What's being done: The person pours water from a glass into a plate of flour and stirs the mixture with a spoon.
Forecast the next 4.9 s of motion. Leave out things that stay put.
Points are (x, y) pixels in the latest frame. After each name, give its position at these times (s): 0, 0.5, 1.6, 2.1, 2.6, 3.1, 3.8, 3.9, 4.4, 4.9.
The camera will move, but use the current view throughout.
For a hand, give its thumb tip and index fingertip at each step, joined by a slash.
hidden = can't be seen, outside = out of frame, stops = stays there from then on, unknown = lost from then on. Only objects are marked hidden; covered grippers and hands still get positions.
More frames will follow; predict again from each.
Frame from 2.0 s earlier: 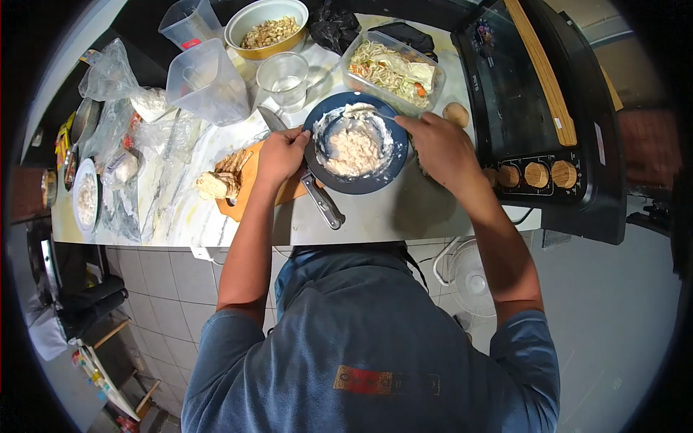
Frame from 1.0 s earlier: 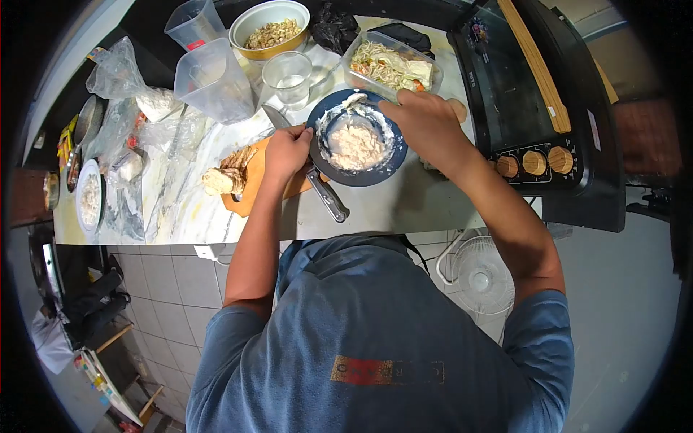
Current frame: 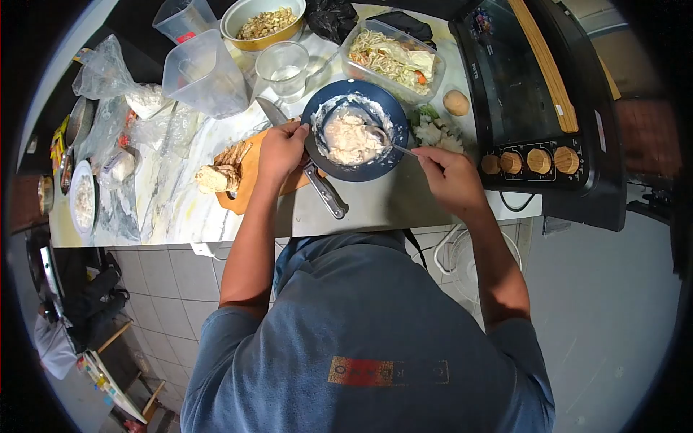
metal spoon: (394, 146) (381, 154) (383, 139) (381, 137) (391, 125) (381, 135) (386, 142) (384, 144) (396, 126) (391, 144)
right hand: (420, 160)/(414, 154) (412, 179)/(403, 163) (409, 151)/(402, 144) (408, 166)/(399, 149) (414, 150)/(404, 134) (406, 146)/(395, 138) (411, 162)/(405, 152) (411, 166)/(403, 156) (414, 145)/(407, 134) (413, 157)/(406, 150)

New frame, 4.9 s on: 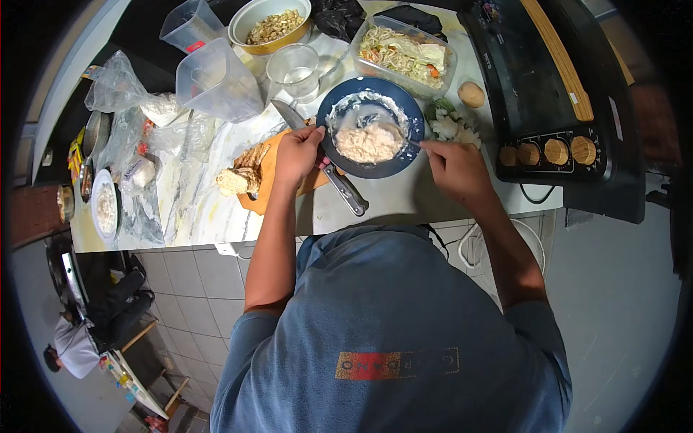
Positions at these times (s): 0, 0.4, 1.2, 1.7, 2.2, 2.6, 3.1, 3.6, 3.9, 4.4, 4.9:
metal spoon: (407, 140) (416, 124) (404, 143) (402, 127) (407, 137) (405, 148) (393, 136) (399, 129) (410, 138) (400, 143) (400, 119)
left hand: (323, 128)/(329, 138) (325, 139)/(327, 145) (323, 136)/(318, 147) (322, 135)/(316, 148) (323, 135)/(318, 148) stops
right hand: (429, 152)/(422, 145) (442, 147)/(437, 131) (433, 157)/(425, 146) (423, 142)/(416, 134) (423, 142)/(419, 138) (431, 157)/(425, 152) (426, 144)/(420, 146) (425, 145)/(425, 149) (432, 150)/(430, 154) (423, 148)/(420, 149) (420, 130)/(417, 133)

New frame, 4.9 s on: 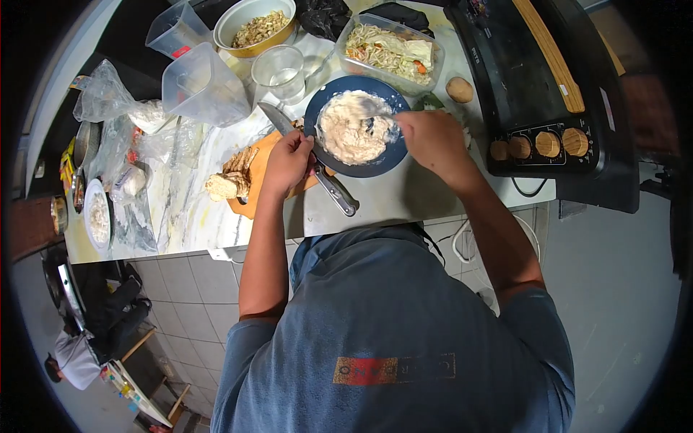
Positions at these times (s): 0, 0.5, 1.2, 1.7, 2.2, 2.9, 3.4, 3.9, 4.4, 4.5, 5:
metal spoon: (388, 117) (372, 105) (374, 138) (388, 131) (381, 144) (393, 118) (404, 108) (406, 124) (382, 150) (382, 140) (402, 115)
right hand: (408, 127)/(405, 131) (402, 108)/(394, 107) (406, 136)/(399, 135) (414, 143)/(407, 140) (413, 152)/(404, 149) (424, 135)/(412, 129) (430, 123)/(423, 116) (436, 130)/(430, 126) (404, 151)/(398, 151) (405, 147)/(399, 147) (426, 135)/(421, 135)

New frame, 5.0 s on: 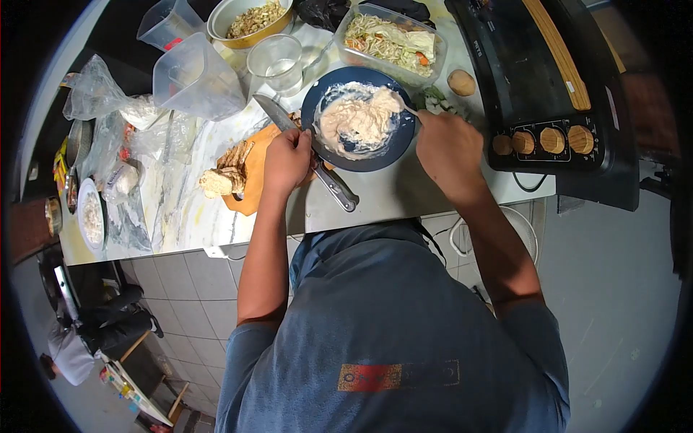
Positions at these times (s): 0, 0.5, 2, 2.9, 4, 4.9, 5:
metal spoon: (405, 107) (400, 91) (399, 116) (398, 119) (377, 122) (380, 134) (393, 119)
right hand: (430, 128)/(425, 129) (421, 111)/(411, 105) (423, 136)/(414, 127) (425, 136)/(418, 130) (411, 119)/(394, 113) (417, 143)/(403, 137) (425, 137)/(412, 128)

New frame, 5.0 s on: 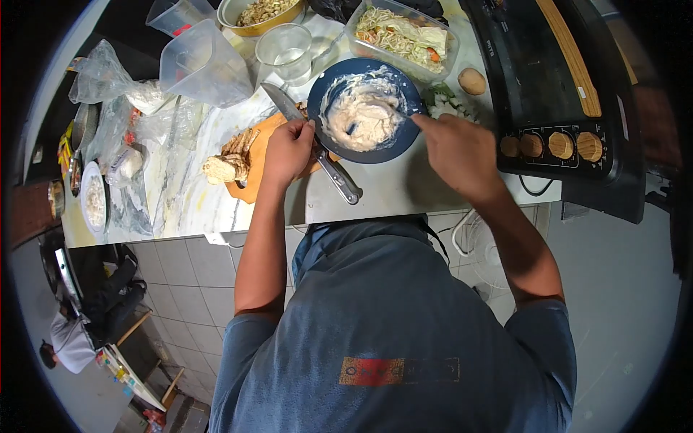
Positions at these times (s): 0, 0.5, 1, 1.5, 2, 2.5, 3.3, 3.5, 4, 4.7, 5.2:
metal spoon: (401, 113) (402, 121) (408, 106) (392, 151) (388, 139) (398, 133) (383, 106) (383, 122) (386, 77) (382, 76) (418, 99)
right hand: (433, 133)/(420, 123) (426, 133)/(420, 128) (436, 131)/(425, 113) (412, 170)/(409, 159) (413, 165)/(404, 148) (424, 167)/(415, 141) (414, 109)/(403, 104) (423, 130)/(408, 122) (422, 88)/(408, 80) (414, 82)/(402, 80) (449, 119)/(439, 111)

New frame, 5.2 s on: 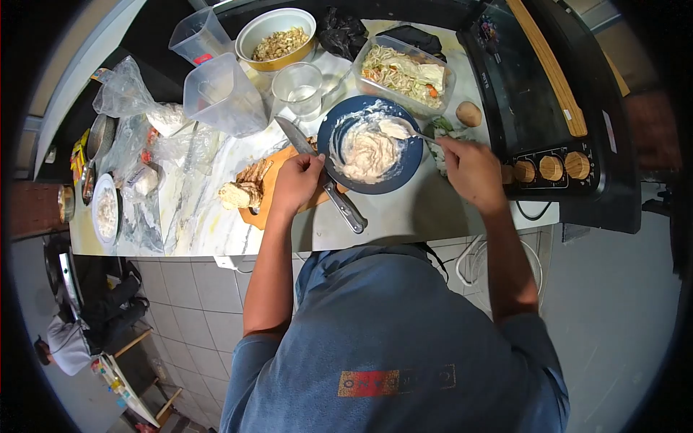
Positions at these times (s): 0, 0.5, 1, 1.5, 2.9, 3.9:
metal spoon: (418, 134) (390, 168) (410, 143) (409, 147) (412, 161) (410, 167)
clear drinking glass: (299, 90) (299, 90) (299, 90) (299, 90) (345, 118) (360, 128)
left hand: (321, 158)/(321, 173) (322, 157)/(322, 171) (321, 158)/(321, 170) (321, 158)/(319, 171) (340, 144)/(342, 89) (349, 146)/(368, 100)
right hand: (445, 152)/(437, 145) (415, 186)/(408, 175) (431, 166)/(426, 153) (431, 177)/(420, 161) (430, 176)/(424, 168) (427, 180)/(421, 173)

